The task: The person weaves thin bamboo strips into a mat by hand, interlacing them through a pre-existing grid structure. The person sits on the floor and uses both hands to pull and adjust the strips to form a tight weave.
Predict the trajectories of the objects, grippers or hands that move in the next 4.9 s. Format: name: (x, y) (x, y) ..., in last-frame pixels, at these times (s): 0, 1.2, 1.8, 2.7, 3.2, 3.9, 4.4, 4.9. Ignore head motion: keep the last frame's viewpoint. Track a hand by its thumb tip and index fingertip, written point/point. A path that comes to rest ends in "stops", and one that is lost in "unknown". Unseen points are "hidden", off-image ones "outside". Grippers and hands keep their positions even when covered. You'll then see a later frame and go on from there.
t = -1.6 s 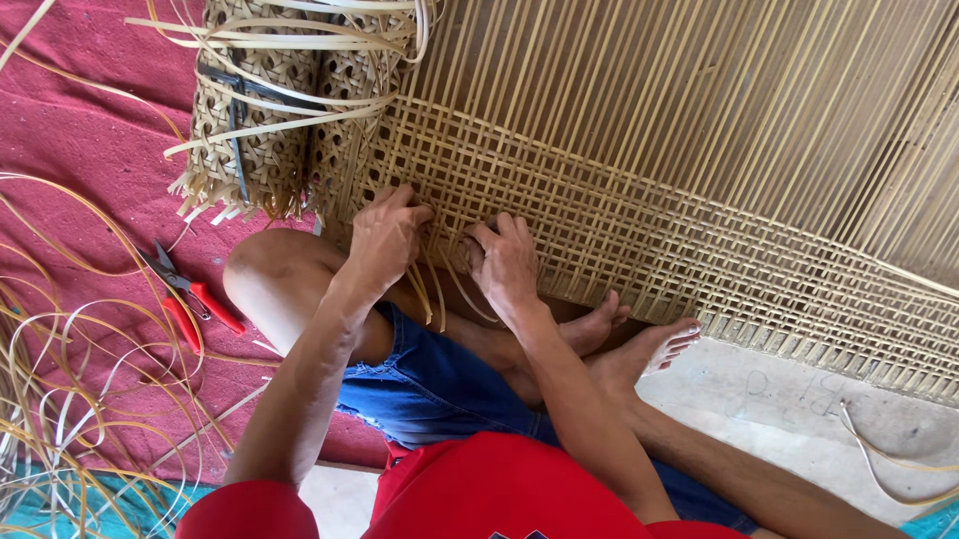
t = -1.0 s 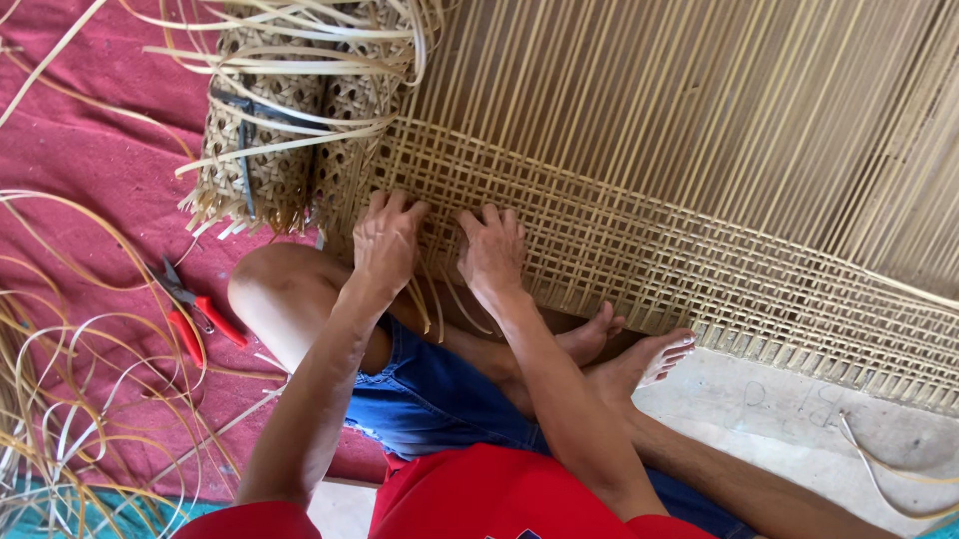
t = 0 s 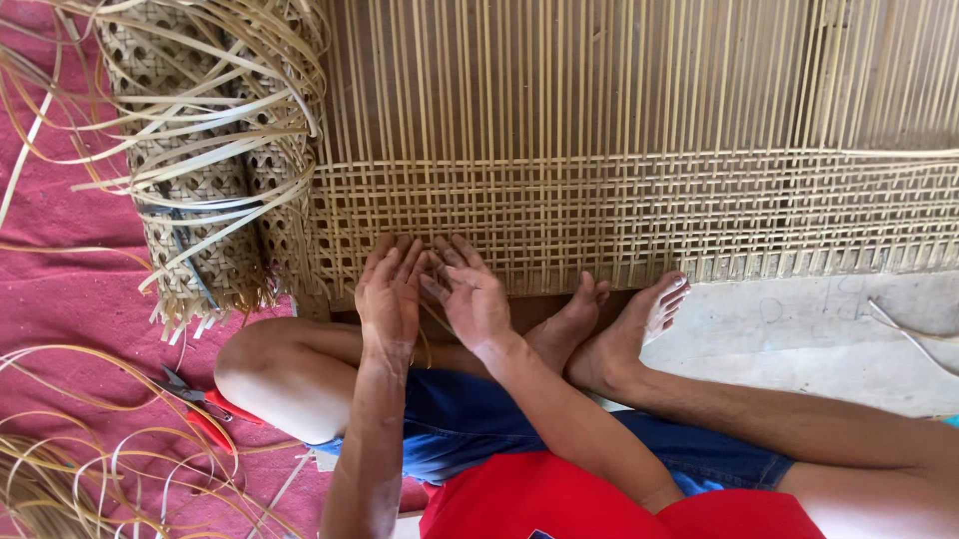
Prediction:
left hand: (397, 253)/(391, 235) (343, 228)/(389, 217) (320, 205)/(373, 193) (388, 272)/(432, 256) (417, 292)/(447, 279) (421, 293)/(455, 275) (390, 304)/(421, 284) (356, 306)/(379, 287)
right hand: (448, 271)/(451, 237) (478, 228)/(460, 214) (487, 203)/(464, 191) (525, 260)/(488, 251) (545, 279)/(517, 272) (549, 280)/(528, 274) (583, 279)/(555, 273) (573, 288)/(539, 279)

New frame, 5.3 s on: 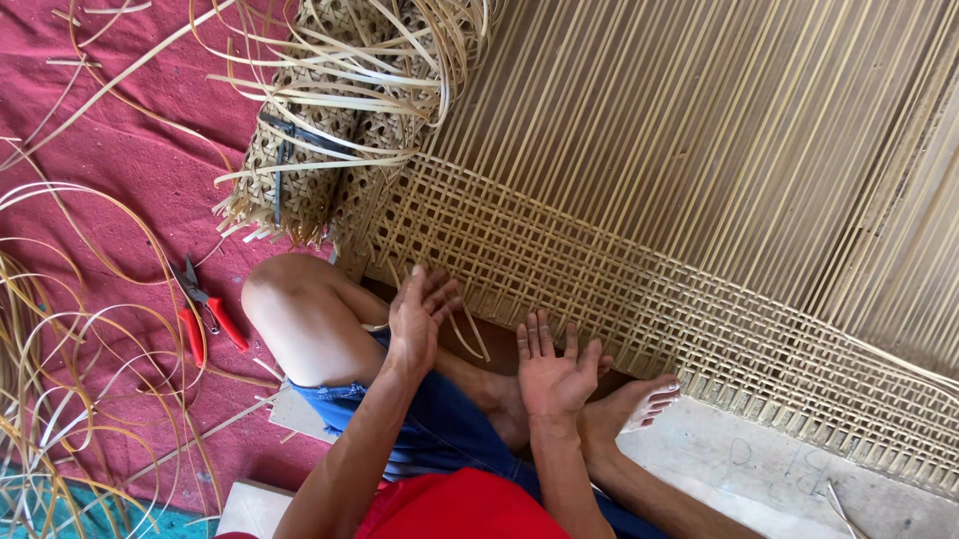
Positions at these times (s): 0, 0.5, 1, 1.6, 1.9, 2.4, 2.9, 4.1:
thin pale bamboo strip: hidden (365, 150) (374, 169) (402, 230) (461, 268) (438, 253) (377, 162) (373, 163)
left hand: (418, 269)/(427, 266) (402, 159)/(404, 151) (393, 162)/(404, 172) (437, 216)/(436, 207) (466, 261)/(475, 248) (423, 251)/(407, 259) (406, 167)/(412, 173) (385, 157)/(381, 151)
right hand: (599, 339)/(570, 325) (600, 338)/(572, 325) (594, 332)/(570, 322) (559, 328)/(563, 316) (472, 326)/(503, 284) (474, 271)/(481, 267) (437, 167)/(444, 172) (403, 172)/(423, 167)

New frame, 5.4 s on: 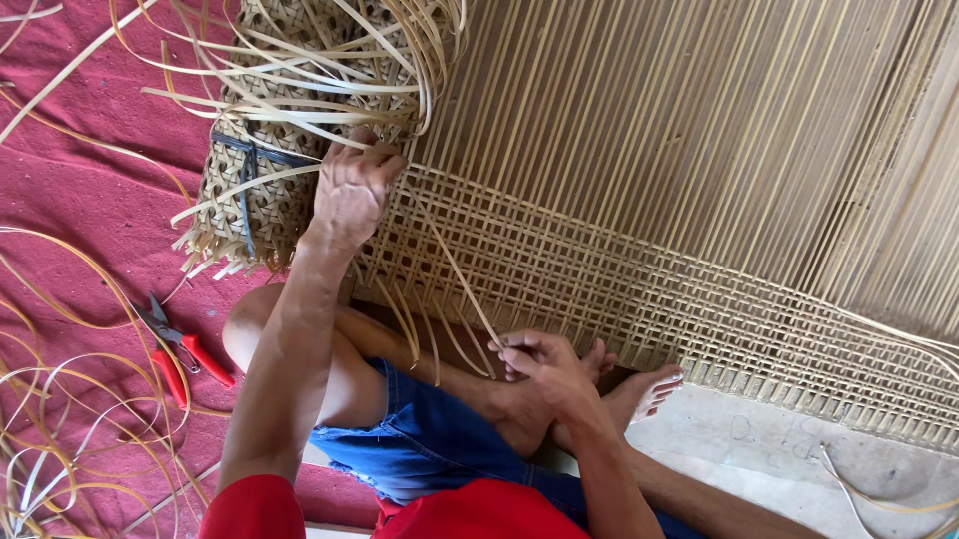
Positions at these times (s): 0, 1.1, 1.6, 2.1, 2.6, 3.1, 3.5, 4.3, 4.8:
thin pale bamboo strip: (462, 280) (396, 200) (389, 197) (408, 207) (458, 264) (482, 301) (413, 231) (397, 233) (401, 227)
left hand: (395, 162)/(401, 172) (374, 219)/(375, 217) (381, 203)/(372, 212) (401, 189)/(398, 205) (395, 186)/(402, 200) (499, 313)/(491, 310) (404, 231)/(400, 236) (388, 230)/(387, 238) (379, 219)/(380, 233)
right hand: (501, 352)/(493, 343) (422, 205)/(433, 224) (403, 226)/(424, 212) (437, 223)/(445, 219) (495, 323)/(492, 311) (549, 378)/(537, 362) (456, 242)/(454, 240) (403, 259)/(430, 234) (421, 254)/(435, 235)

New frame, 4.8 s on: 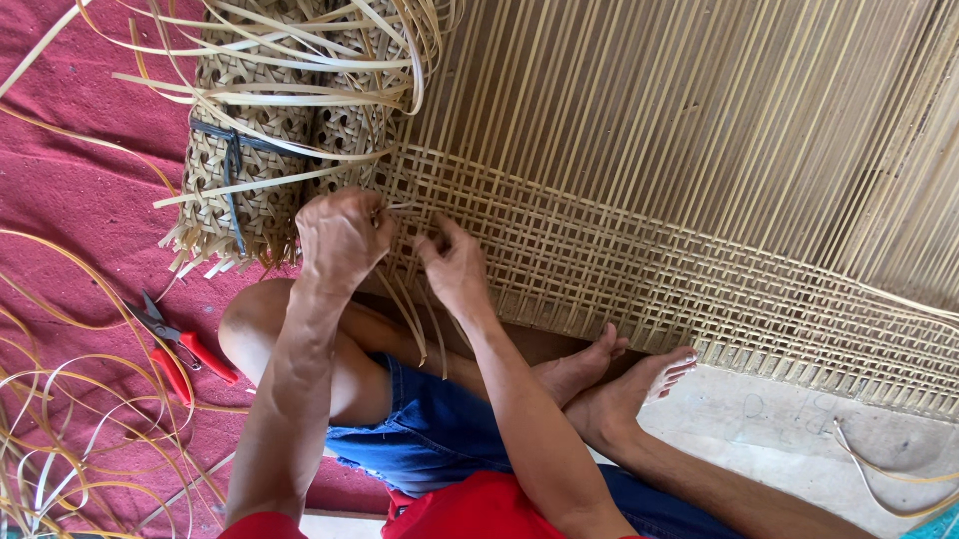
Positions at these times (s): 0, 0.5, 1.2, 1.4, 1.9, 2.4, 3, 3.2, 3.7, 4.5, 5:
thin pale bamboo strip: (397, 217) (440, 227) (498, 293) (433, 243) (409, 238) (451, 244) (486, 283) (485, 280) (502, 309) (431, 259) (431, 259)
left hand: (374, 209)/(375, 225) (396, 199)/(411, 212) (487, 290)/(481, 290) (427, 243)/(425, 245) (408, 232)/(403, 238) (433, 225)/(434, 234) (435, 226)/(443, 235) (432, 225)/(439, 235) (491, 305)/(480, 308) (423, 258)/(416, 257) (419, 259)/(414, 253)
right hand: (419, 247)/(434, 223) (457, 240)/(465, 241) (568, 305)/(551, 309) (470, 247)/(474, 247) (434, 267)/(451, 253) (461, 259)/(466, 257) (521, 327)/(518, 324) (515, 318)/(521, 309) (531, 333)/(535, 323) (455, 286)/(474, 266) (460, 279)/(471, 268)

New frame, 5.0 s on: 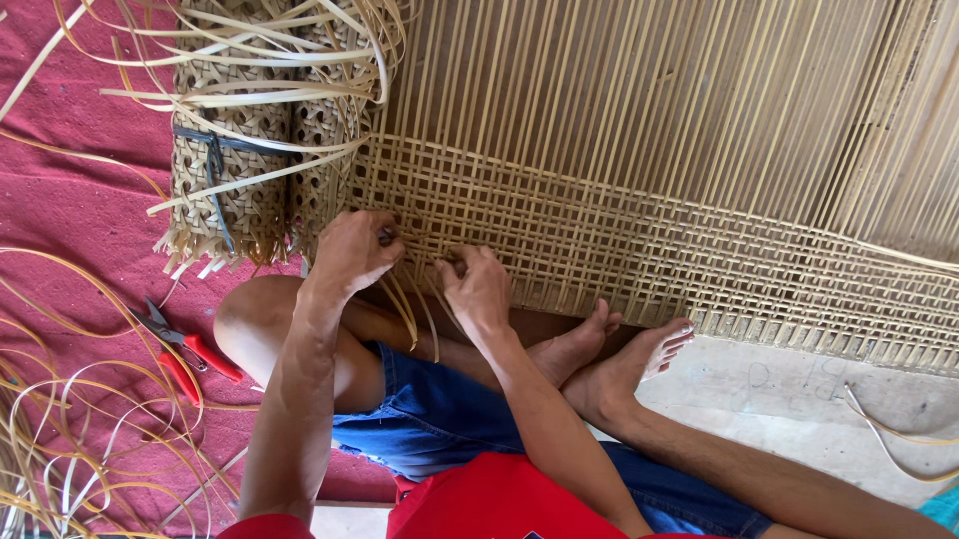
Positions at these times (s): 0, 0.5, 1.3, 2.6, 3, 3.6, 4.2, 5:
thin pale bamboo strip: (412, 246) (448, 254) (500, 310) (470, 310) (473, 311) (474, 308) (471, 306) (456, 296)
left hand: (400, 246)/(396, 241) (431, 235)/(440, 235) (499, 310)/(501, 295) (428, 276)/(429, 279) (434, 292)/(440, 287) (446, 263)/(447, 275) (438, 257)/(441, 269) (417, 270)/(433, 268)
right hand: (441, 262)/(453, 252) (461, 262)/(463, 261) (519, 324)/(515, 320) (486, 301)/(491, 305) (494, 298)/(496, 303) (494, 290)/(494, 290) (482, 290)/(485, 279) (465, 293)/(470, 274)

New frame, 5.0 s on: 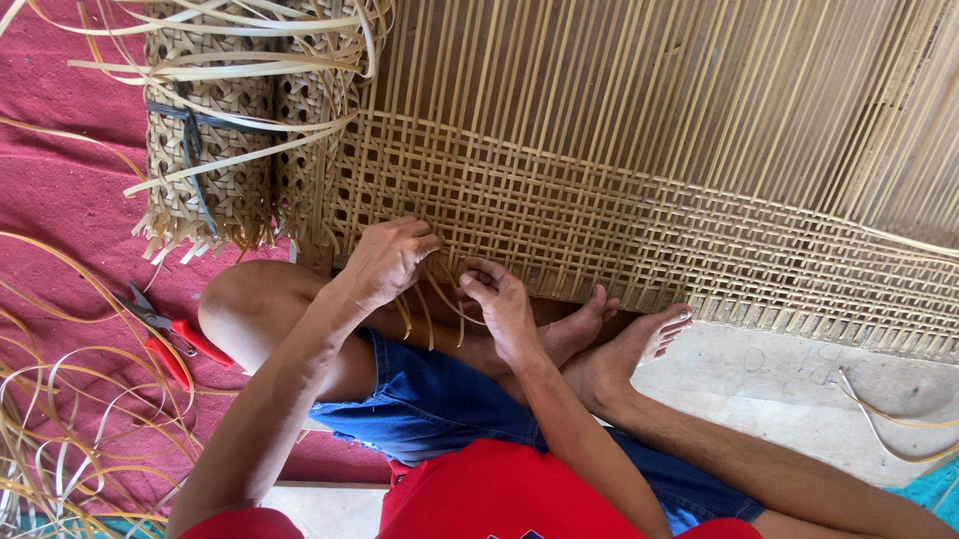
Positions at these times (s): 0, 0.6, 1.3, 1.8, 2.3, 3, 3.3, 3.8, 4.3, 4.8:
left hand: (409, 255)/(425, 253) (425, 251)/(435, 240) (421, 252)/(430, 248) (423, 251)/(432, 248) (424, 252)/(429, 248) (427, 249)/(434, 246) (438, 251)/(450, 249) (430, 248)/(435, 250) (435, 246)/(440, 257) (448, 250)/(453, 251)

